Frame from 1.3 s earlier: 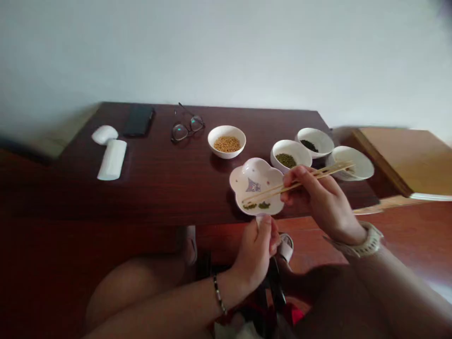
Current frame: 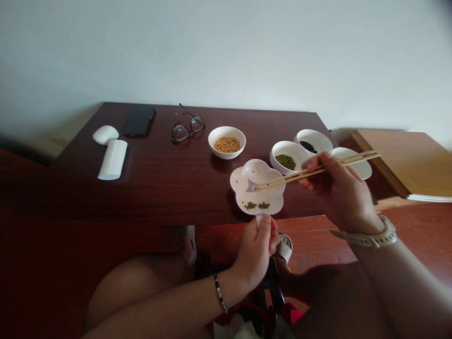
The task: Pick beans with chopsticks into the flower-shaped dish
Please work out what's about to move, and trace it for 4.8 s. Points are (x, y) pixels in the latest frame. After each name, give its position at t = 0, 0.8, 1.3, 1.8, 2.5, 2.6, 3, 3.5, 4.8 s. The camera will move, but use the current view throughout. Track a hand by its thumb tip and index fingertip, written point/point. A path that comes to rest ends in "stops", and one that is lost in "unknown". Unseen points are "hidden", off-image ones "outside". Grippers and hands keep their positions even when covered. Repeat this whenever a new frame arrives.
pair of wooden chopsticks: (315, 171) (306, 176) (298, 179) (297, 180) (298, 178) (298, 178) (297, 178) (358, 148) (300, 176)
right hand: (322, 152)/(312, 170) (305, 158)/(297, 177) (296, 162)/(288, 182) (293, 163)/(286, 183) (295, 162)/(288, 182) (294, 162)/(287, 183) (294, 162)/(289, 182) (364, 133)/(352, 146) (295, 161)/(289, 181)

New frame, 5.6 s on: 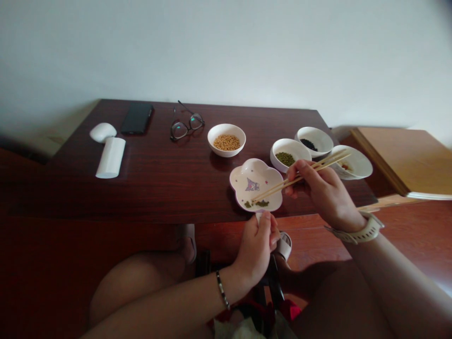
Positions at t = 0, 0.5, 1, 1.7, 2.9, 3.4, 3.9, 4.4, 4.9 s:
pair of wooden chopsticks: (300, 176) (300, 174) (300, 175) (359, 146) (302, 174) (300, 174) (298, 174) (299, 174) (303, 173)
right hand: (296, 159)/(290, 180) (296, 158)/(290, 178) (295, 158)/(290, 178) (364, 130)/(353, 145) (296, 158)/(291, 177) (294, 159)/(289, 178) (293, 159)/(289, 177) (294, 159)/(289, 177) (297, 158)/(292, 176)

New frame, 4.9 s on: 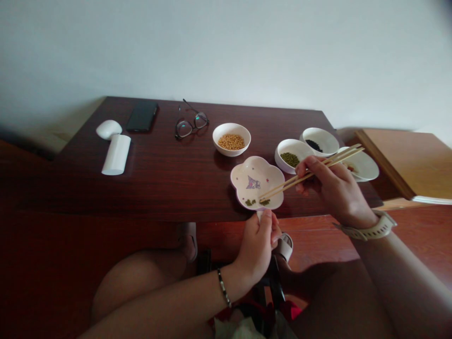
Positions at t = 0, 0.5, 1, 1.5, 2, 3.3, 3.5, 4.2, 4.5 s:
pair of wooden chopsticks: (311, 173) (311, 173) (311, 173) (357, 149) (367, 146) (333, 180) (327, 180) (326, 180) (319, 182)
pink flower-shaped dish: (257, 184) (256, 183) (256, 183) (258, 184) (259, 188) (267, 193) stops
left hand: (273, 206)/(276, 224) (272, 206)/(275, 224) (272, 205)/(275, 223) (274, 205)/(277, 223) (275, 209)/(278, 228) (285, 219)/(288, 241) (282, 217)/(287, 239) stops
right hand: (305, 158)/(299, 176) (306, 158)/(299, 176) (307, 157)/(300, 176) (361, 136)/(353, 147) (365, 135)/(347, 147) (332, 158)/(322, 179) (324, 162)/(314, 182) (320, 162)/(312, 183) (314, 166)/(307, 186)

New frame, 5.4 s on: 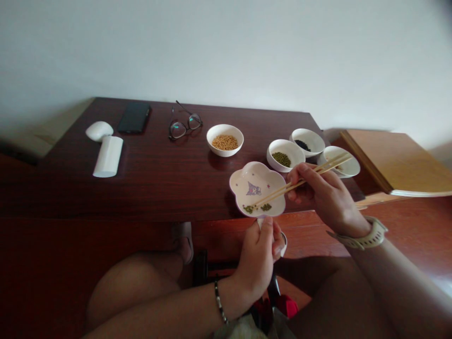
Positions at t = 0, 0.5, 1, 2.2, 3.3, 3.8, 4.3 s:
right hand: (297, 164)/(293, 184) (304, 161)/(298, 180) (298, 164)/(293, 182) (292, 166)/(288, 183) (297, 160)/(291, 177) stops

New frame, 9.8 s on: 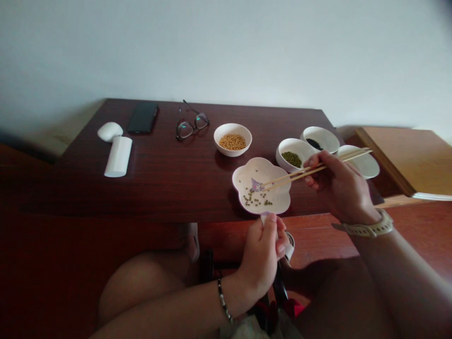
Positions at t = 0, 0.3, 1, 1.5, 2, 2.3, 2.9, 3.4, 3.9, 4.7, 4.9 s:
left hand: (279, 208)/(281, 227) (276, 207)/(281, 226) (274, 203)/(279, 222) (278, 202)/(282, 217) stops
right hand: (320, 151)/(315, 166) (317, 152)/(309, 167) (319, 154)/(307, 171) (321, 156)/(311, 172) (320, 156)/(309, 173) (322, 157)/(310, 174) (314, 158)/(305, 176) (316, 158)/(307, 177) unknown

